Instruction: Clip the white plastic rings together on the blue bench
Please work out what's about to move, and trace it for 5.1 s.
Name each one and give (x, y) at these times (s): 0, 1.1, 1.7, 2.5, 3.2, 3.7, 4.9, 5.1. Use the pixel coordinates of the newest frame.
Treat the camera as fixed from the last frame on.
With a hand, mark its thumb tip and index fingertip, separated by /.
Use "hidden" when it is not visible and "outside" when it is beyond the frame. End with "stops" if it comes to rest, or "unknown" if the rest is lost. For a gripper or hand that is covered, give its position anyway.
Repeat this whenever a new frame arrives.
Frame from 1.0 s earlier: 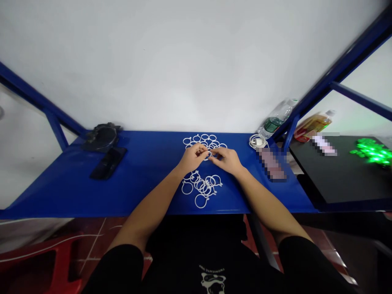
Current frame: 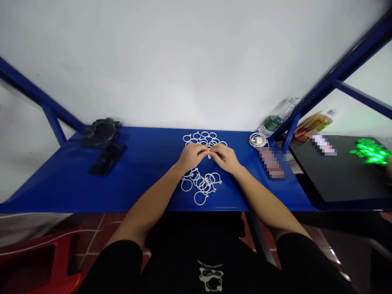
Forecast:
white plastic ring: hidden (187, 169) (187, 169) (187, 169) (187, 169) (199, 157) (205, 159) (196, 149)
left hand: (210, 151)/(208, 153) (195, 139)/(196, 140) (205, 151)/(206, 155) (208, 157)/(210, 151) (197, 150)/(197, 148) (200, 154)/(200, 155) (205, 153)/(202, 157) (194, 144)/(195, 148)
right hand: (211, 154)/(209, 154) (202, 168)/(192, 170) (208, 158)/(205, 156) (209, 154)/(208, 154) (214, 149)/(212, 146) (207, 157)/(203, 154) (207, 153)/(207, 159) (204, 161)/(204, 163)

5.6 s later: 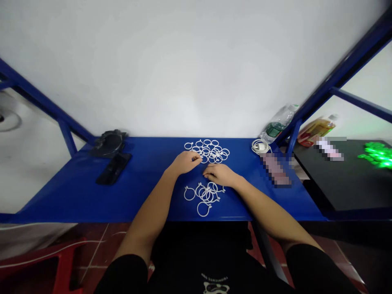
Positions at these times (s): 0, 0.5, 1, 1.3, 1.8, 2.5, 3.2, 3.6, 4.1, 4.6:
left hand: (201, 160)/(201, 162) (209, 186)/(205, 178) (212, 178)/(209, 175) (211, 174)/(209, 176) (203, 159)/(208, 155) (212, 160)/(213, 156) (210, 173)/(206, 173) (208, 165)/(207, 163) (211, 164)/(213, 160) (210, 161)/(210, 164)
right hand: (206, 176)/(203, 178) (213, 174)/(207, 177) (215, 165)/(210, 167) (215, 165)/(211, 165) (211, 164)/(210, 154) (216, 160)/(212, 160) (219, 166)/(215, 167) (222, 177)/(215, 177) (218, 165)/(218, 167) (213, 164)/(213, 166)

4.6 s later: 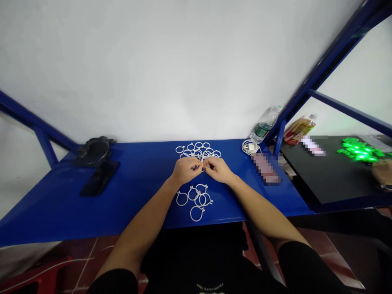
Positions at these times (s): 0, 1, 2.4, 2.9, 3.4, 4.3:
white plastic ring: (193, 194) (193, 194) (193, 194) (193, 194) (190, 186) (201, 162)
left hand: (202, 164)/(202, 167) (193, 158)/(192, 156) (200, 163)/(200, 153) (197, 164)/(196, 165) (198, 165)/(198, 165) (202, 164)/(203, 166)
right hand: (204, 166)/(205, 169) (201, 181)/(199, 181) (205, 162)/(202, 161) (199, 177)/(193, 176) (196, 182)/(195, 183) (205, 162)/(204, 163)

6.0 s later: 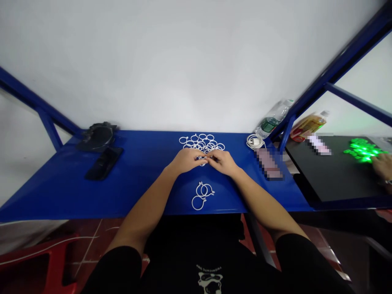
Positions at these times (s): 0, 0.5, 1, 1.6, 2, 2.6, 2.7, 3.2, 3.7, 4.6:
white plastic ring: (206, 189) (206, 189) (204, 184) (203, 170) (202, 171) (205, 159) (204, 159) hidden hidden hidden
white plastic ring: (202, 190) (202, 190) (201, 183) (201, 169) (199, 172) (195, 180) (195, 180) (195, 180) (204, 170) (204, 157)
left hand: (206, 160)/(208, 159) (205, 154)/(207, 150) (208, 182)/(209, 174) (204, 163)/(204, 167) (204, 160)/(204, 162) (207, 159)/(207, 158) (206, 159)/(207, 158) (201, 157)/(200, 156) (202, 167)/(201, 166) (204, 151)/(205, 151)
right hand: (207, 159)/(205, 159) (211, 152)/(210, 152) (213, 151)/(212, 153) (209, 159)/(207, 158) (213, 164)/(206, 163) (208, 160)/(207, 162) (208, 160)/(207, 162) (213, 149)/(212, 150) (205, 159)/(205, 159) (209, 153)/(210, 154)

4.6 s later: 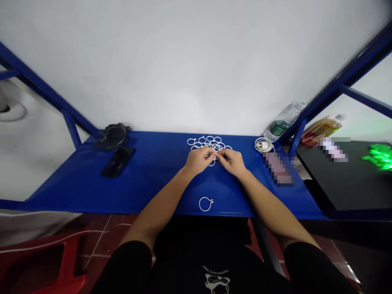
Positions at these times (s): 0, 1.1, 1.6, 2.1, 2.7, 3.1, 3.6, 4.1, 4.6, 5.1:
white plastic ring: (205, 203) (209, 185) (214, 158) hidden hidden hidden hidden hidden hidden hidden
pile of white plastic rings: (209, 145) (209, 145) (209, 145) (211, 150) (209, 147) (209, 146) (209, 150) (212, 156) (208, 150) (211, 151)
left hand: (212, 153)/(212, 153) (211, 183)/(209, 184) (216, 157)/(217, 159) (209, 165)/(202, 140) (212, 156)/(208, 142) (212, 159)/(208, 142) (210, 154)/(206, 142) (211, 170)/(203, 147) (213, 166)/(205, 142) (204, 172)/(196, 145)
right hand: (217, 155)/(217, 156) (222, 151)/(221, 151) (217, 156)/(215, 157) (216, 157)/(219, 143) (210, 152)/(210, 140) (208, 153)/(210, 138) (208, 151)/(208, 142) (217, 157)/(221, 141) (207, 156)/(210, 143) (217, 169)/(221, 146)

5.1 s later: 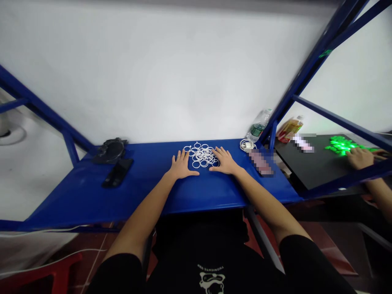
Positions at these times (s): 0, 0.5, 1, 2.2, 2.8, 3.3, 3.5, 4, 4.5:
left hand: (199, 173)/(189, 151) (201, 166)/(193, 148) (199, 164)/(193, 152) (176, 151)/(175, 148) (186, 155)/(186, 156) (189, 159)/(190, 158) (191, 159)/(191, 158) (196, 147)/(197, 147) (199, 153)/(200, 152)
right hand: (209, 169)/(211, 149) (205, 161)/(207, 146) (207, 165)/(209, 150) (208, 164)/(210, 151) (208, 164)/(210, 151) (213, 162)/(213, 155) (213, 159)/(212, 151) (198, 150)/(195, 145) (202, 152)/(198, 155)

